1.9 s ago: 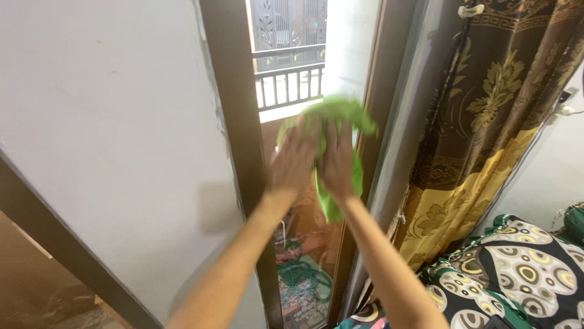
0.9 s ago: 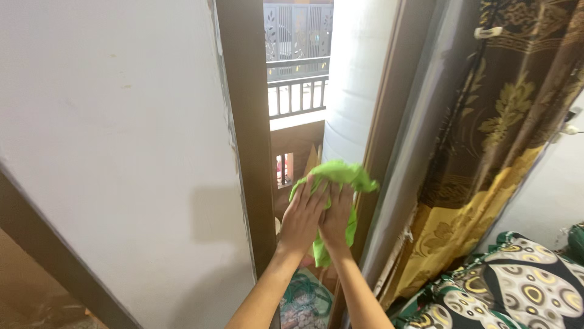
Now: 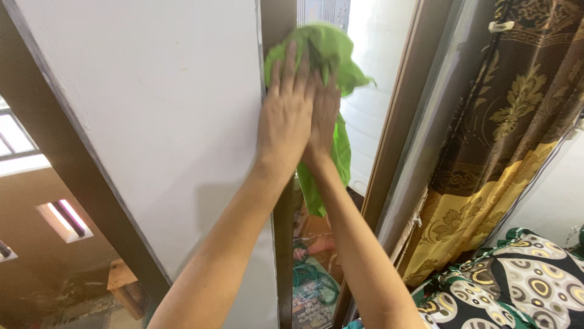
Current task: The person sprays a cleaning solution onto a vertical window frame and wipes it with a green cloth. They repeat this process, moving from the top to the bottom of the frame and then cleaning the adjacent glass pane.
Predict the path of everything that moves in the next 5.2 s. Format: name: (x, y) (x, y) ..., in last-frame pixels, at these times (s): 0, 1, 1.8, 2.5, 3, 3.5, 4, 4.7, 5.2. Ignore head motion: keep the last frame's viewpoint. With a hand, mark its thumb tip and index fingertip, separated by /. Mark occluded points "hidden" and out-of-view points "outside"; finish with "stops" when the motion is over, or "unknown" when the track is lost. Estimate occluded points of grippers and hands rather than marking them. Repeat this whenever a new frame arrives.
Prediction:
green cloth: (319, 82) (317, 189) (323, 41) (328, 163) (336, 37) outside outside (401, 40) (382, 121)
left hand: (303, 103)/(311, 64) (307, 210)/(311, 182) (304, 59)/(310, 21) (312, 188)/(312, 154) (317, 66)/(320, 24) outside outside (381, 68)/(386, 28) (361, 144)/(372, 111)
right hand: (288, 102)/(317, 69) (298, 201)/(312, 179) (292, 62)/(315, 28) (303, 180)/(317, 151) (310, 58)/(328, 15) outside outside (366, 58)/(394, 31) (352, 133)/(380, 115)

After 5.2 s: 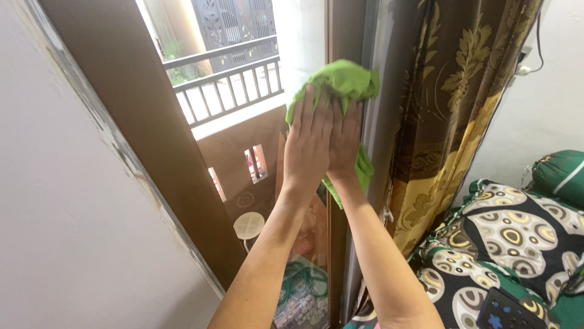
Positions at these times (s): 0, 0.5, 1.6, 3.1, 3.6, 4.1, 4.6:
green cloth: (339, 105) (335, 176) outside (330, 163) outside outside (333, 120)
left hand: (324, 136)/(326, 97) (322, 194)/(329, 164) outside (312, 194)/(318, 156) outside outside (312, 147)/(312, 105)
right hand: (311, 127)/(335, 99) (326, 186)/(337, 164) outside (314, 179)/(326, 149) outside outside (305, 131)/(323, 98)

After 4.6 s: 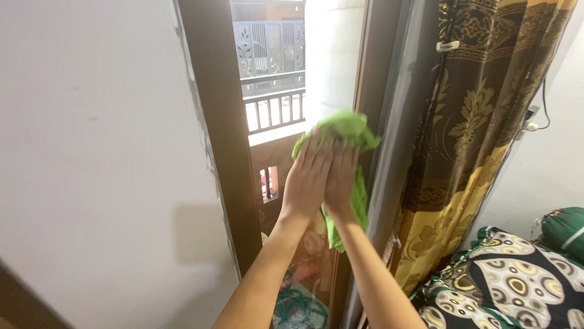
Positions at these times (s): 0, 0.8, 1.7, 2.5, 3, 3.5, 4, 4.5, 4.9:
green cloth: (341, 154) (289, 105) (301, 61) (298, 221) (273, 56) (269, 45) (292, 206) (299, 255) (293, 297)
left hand: (324, 172)/(327, 141) (272, 140)/(266, 100) (276, 94)/(282, 50) (285, 246)/(286, 216) (257, 91)/(251, 39) (248, 83)/(241, 42) (277, 242)/(274, 211) (276, 284)/(284, 260) (258, 276)/(268, 250)
right hand: (320, 159)/(335, 137) (281, 125)/(278, 94) (286, 80)/(296, 49) (285, 237)/(294, 212) (256, 76)/(262, 41) (238, 63)/(250, 26) (273, 229)/(279, 206) (264, 272)/(284, 251) (284, 302)/(300, 293)

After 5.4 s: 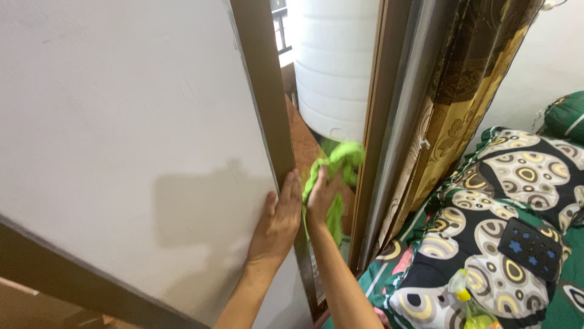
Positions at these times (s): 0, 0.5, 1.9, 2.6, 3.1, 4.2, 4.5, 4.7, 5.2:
green cloth: (335, 175) (351, 207) (363, 184) (322, 197) (321, 235) (312, 134) (325, 167) (331, 162) (342, 25)
left hand: (292, 208)/(297, 177) (289, 209)/(291, 178) (282, 212)/(288, 182) (278, 212)/(286, 182) (282, 210)/(288, 180) (309, 170)/(304, 140) (319, 198)/(321, 170) (318, 194)/(321, 167) (335, 67)/(337, 8)
right hand: (325, 172)/(336, 166) (342, 202)/(352, 199) (349, 176)/(368, 169) (302, 187)/(311, 186) (314, 223)/(319, 222) (310, 140)/(319, 117) (330, 175)/(341, 158) (349, 160)/(369, 138) (344, 40)/(359, 5)

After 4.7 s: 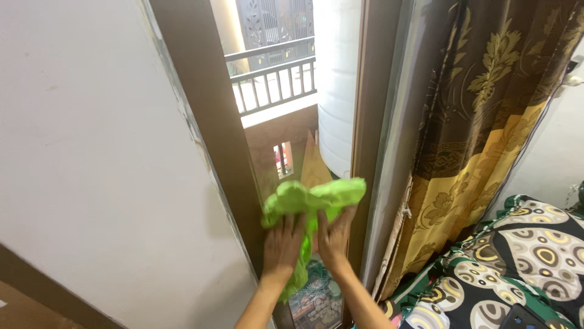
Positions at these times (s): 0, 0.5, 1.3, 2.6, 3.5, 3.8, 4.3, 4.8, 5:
green cloth: (308, 208) (316, 99) (343, 201) outside outside outside outside outside outside
left hand: (296, 235)/(302, 211) (307, 133)/(308, 89) (332, 216)/(340, 194) outside outside outside outside outside outside
right hand: (321, 210)/(344, 192) (320, 110)/(335, 83) (380, 218)/(370, 198) outside outside outside outside outside outside

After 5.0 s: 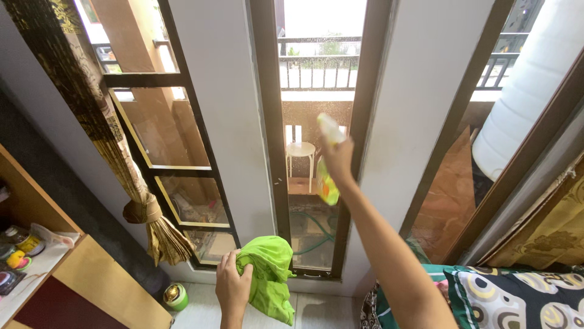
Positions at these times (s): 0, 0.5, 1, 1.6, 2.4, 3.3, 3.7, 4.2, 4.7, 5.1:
green cloth: (266, 273) (291, 261) (353, 267) (383, 255) (349, 223) (314, 72) (318, 84) (321, 137) (331, 97) (350, 11)
yellow spray bottle: (328, 163) (401, 152) (484, 263) (509, 324) (442, 280) hidden hidden hidden hidden hidden
left hand: (249, 264)/(239, 251) (277, 254)/(269, 240) (339, 261)/(332, 250) (361, 245)/(359, 237) (341, 208)/(335, 195) (302, 62)/(301, 49) (310, 84)/(308, 68) (315, 144)/(311, 129) (325, 102)/(324, 84) (337, 10)/outside
right hand: (320, 132)/(317, 135) (397, 119)/(392, 116) (476, 240)/(495, 235) (508, 292)/(551, 313) (356, 231)/(376, 193) (314, 68)/(316, 56) (316, 81)/(318, 64) (316, 136)/(320, 121) (332, 86)/(333, 79) outside

